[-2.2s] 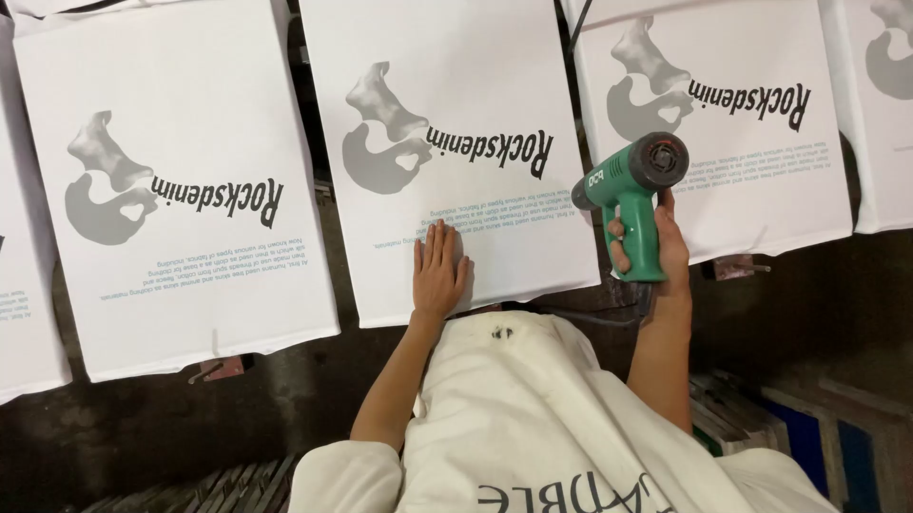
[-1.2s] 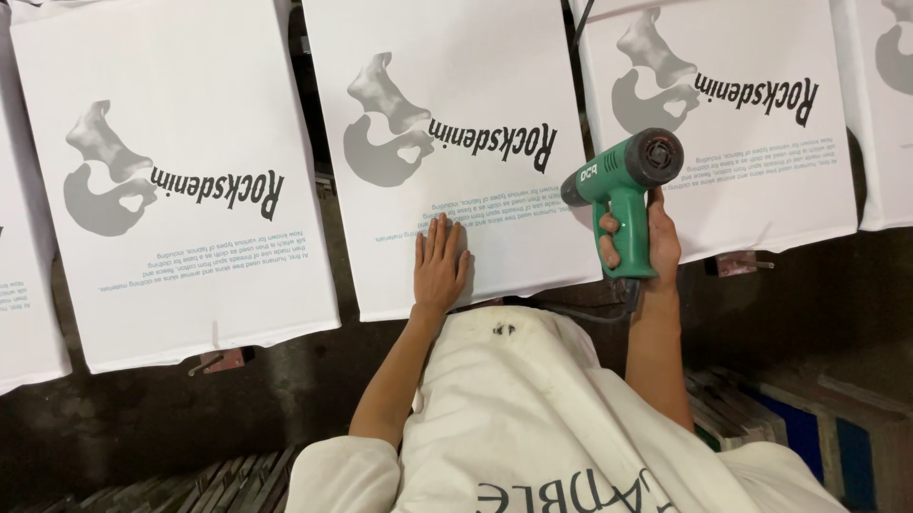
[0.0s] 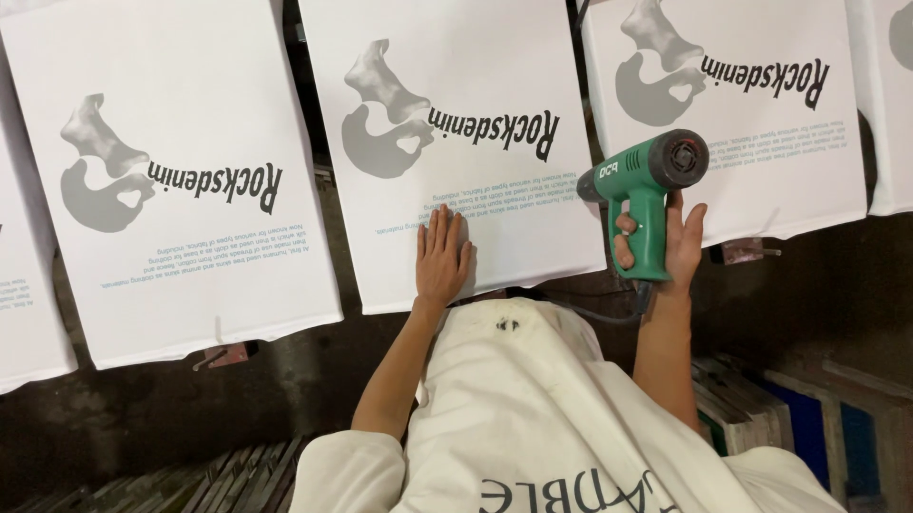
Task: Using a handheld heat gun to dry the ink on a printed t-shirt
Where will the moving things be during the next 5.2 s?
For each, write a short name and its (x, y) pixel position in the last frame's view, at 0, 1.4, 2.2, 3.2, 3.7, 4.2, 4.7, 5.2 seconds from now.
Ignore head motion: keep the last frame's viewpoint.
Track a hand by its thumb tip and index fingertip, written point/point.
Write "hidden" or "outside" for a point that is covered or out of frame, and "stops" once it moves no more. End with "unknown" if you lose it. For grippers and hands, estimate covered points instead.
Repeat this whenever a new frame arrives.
green heat gun: (641, 182) (605, 191) (590, 170) (582, 195) (576, 173) (558, 184) (574, 201) (590, 176)
right hand: (708, 206)/(669, 173) (676, 206)/(626, 175) (661, 185)/(614, 151) (658, 216)/(603, 182) (647, 189)/(598, 156) (637, 201)/(578, 165) (649, 220)/(594, 189) (661, 198)/(611, 166)

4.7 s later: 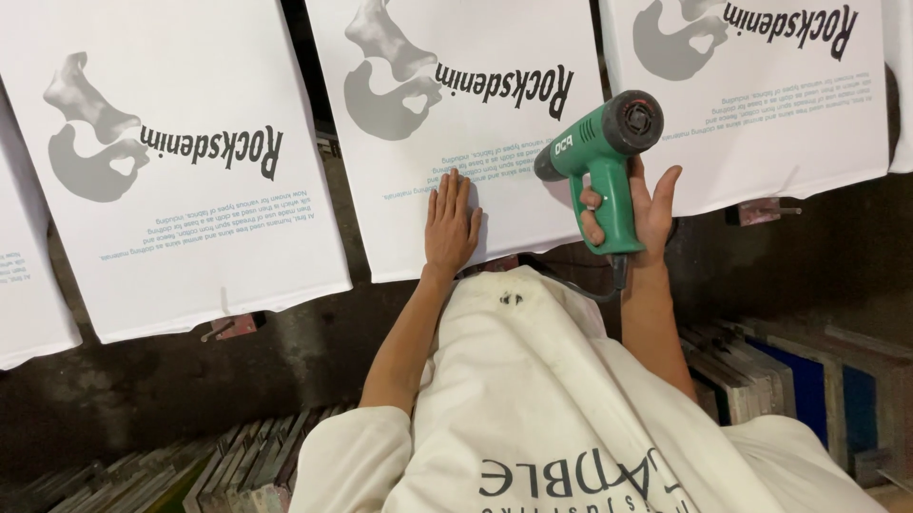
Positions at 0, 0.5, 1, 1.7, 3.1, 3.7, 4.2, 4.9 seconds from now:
green heat gun: (599, 152) (616, 125) (640, 113) (667, 130) (589, 122) (594, 147) (557, 164) (534, 132)
left hand: (480, 209)/(466, 179) (482, 211)/(477, 182) (483, 209)/(477, 180) (483, 211)/(477, 182) (481, 212)/(476, 183) (478, 210)/(474, 183) (464, 217)/(456, 189) (438, 222)/(427, 194)
right hand: (681, 169)/(620, 139) (695, 145)/(637, 114) (726, 135)/(667, 102) (766, 162)/(694, 119) (664, 140)/(610, 106) (669, 167)/(611, 131) (634, 181)/(573, 146) (606, 147)/(555, 116)

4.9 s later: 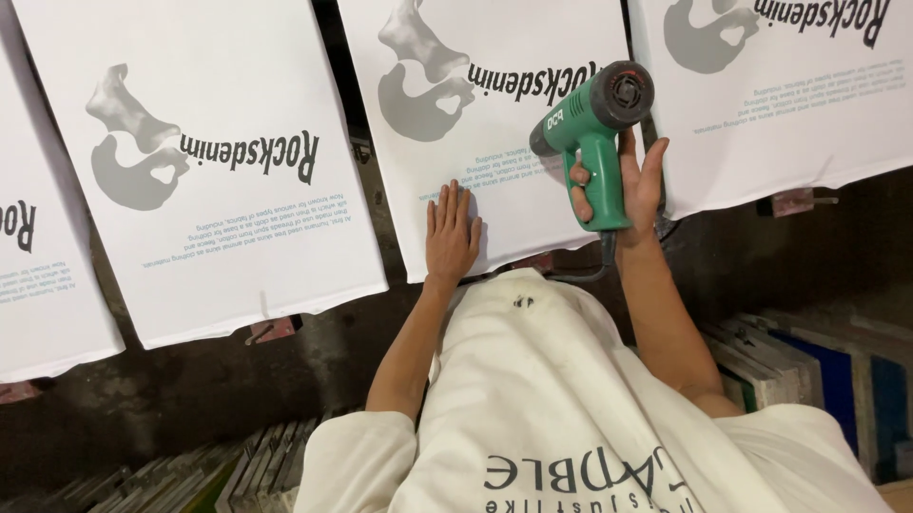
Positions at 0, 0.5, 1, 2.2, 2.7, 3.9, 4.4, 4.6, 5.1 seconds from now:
green heat gun: (591, 125) (593, 119) (604, 143) (572, 143) (557, 131) (556, 143) (555, 155) (534, 159) (506, 162)
left hand: (480, 218)/(467, 191) (491, 220)/(470, 190) (492, 220)/(469, 188) (436, 216)/(415, 190) (434, 217)/(413, 190) (429, 217)/(413, 193) (417, 221)/(410, 196) (416, 229)/(410, 202) (425, 240)/(415, 214)
right hand: (669, 137)/(610, 109) (680, 128)/(610, 102) (694, 151)/(622, 126) (649, 162)/(594, 130) (637, 145)/(577, 116) (638, 164)/(576, 127) (635, 178)/(578, 141) (616, 177)/(555, 144) (586, 177)/(523, 147)

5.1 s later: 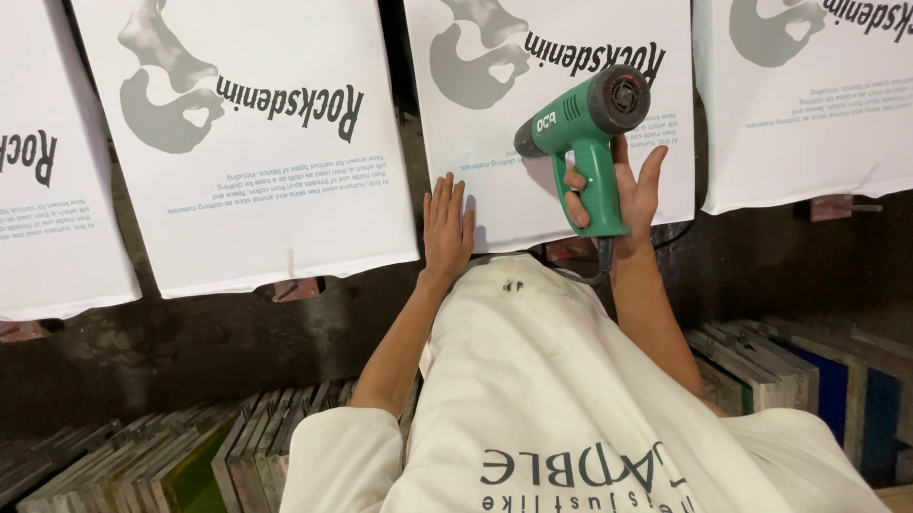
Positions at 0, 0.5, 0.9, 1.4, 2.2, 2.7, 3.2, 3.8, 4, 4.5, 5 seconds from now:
green heat gun: (583, 130) (629, 132) (629, 135) (572, 139) (508, 145) (511, 153) (510, 146) (521, 150) (509, 150) (536, 143) (550, 142)
left hand: (469, 210)/(462, 182) (478, 209)/(470, 180) (481, 209)/(473, 181) (468, 211)/(462, 183) (467, 228)/(437, 188) (466, 226)/(437, 188) (465, 226)/(446, 191) stops
right hand: (672, 151)/(603, 116) (720, 159)/(656, 119) (715, 162)/(651, 118) (662, 159)/(589, 125) (597, 155)/(526, 126) (600, 161)/(529, 134) (598, 157)/(527, 127) (613, 161)/(537, 132) (600, 159)/(524, 134) (622, 158)/(555, 126) (638, 159)/(570, 127)

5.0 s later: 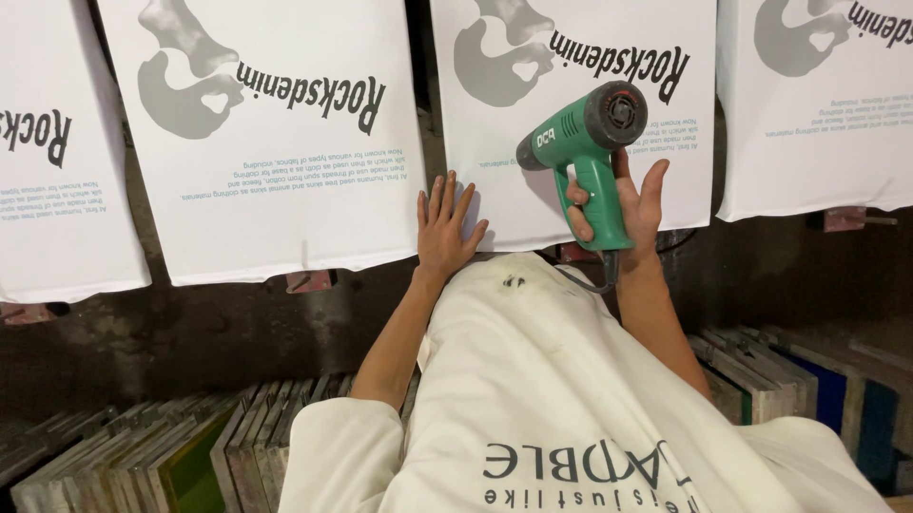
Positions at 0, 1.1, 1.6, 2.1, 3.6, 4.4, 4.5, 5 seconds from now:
green heat gun: (582, 143) (617, 147) (619, 142) (607, 135) (633, 120) (676, 135) (673, 131) (645, 109)
left hand: (487, 221)/(473, 185) (486, 217)/(474, 186) (486, 218)/(473, 186) (486, 219)/(471, 186) (508, 209)/(502, 176) (523, 204)/(521, 170) stops
right hand: (673, 163)/(602, 128) (709, 173)/(638, 133) (712, 165)/(642, 126) (704, 156)/(627, 119) (732, 142)/(651, 101) (775, 169)/(705, 126) (773, 163)/(702, 119) (745, 136)/(668, 96)

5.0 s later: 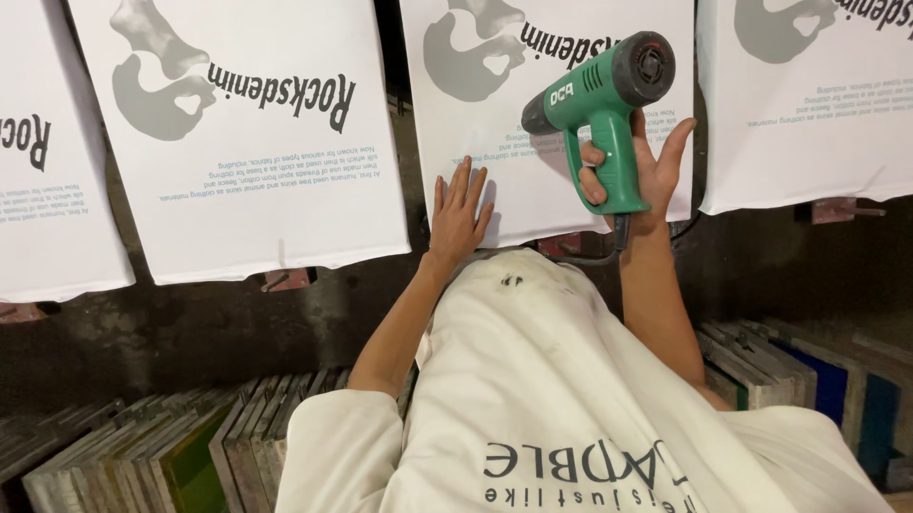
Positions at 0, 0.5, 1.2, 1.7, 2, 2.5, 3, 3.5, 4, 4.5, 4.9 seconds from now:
green heat gun: (599, 103) (625, 115) (634, 107) (640, 109) (647, 125) (661, 129) (655, 100) (683, 107) (696, 131) (703, 105) (714, 87)
left hand: (492, 203)/(487, 169) (491, 200)/(488, 169) (508, 192)/(496, 154) (508, 192)/(496, 154) (507, 191)/(497, 155) (511, 191)/(497, 154) (513, 189)/(496, 154) (514, 188)/(494, 152) (515, 184)/(494, 149) (509, 183)/(492, 149) (517, 178)/(503, 146)
right hand: (697, 130)/(623, 89) (722, 144)/(651, 102) (731, 137)/(660, 92) (740, 141)/(668, 97) (745, 161)/(673, 117) (756, 167)/(687, 120) (749, 124)/(678, 84) (784, 134)/(704, 95) (802, 159)/(721, 118) (808, 140)/(730, 91) (821, 120)/(741, 69)

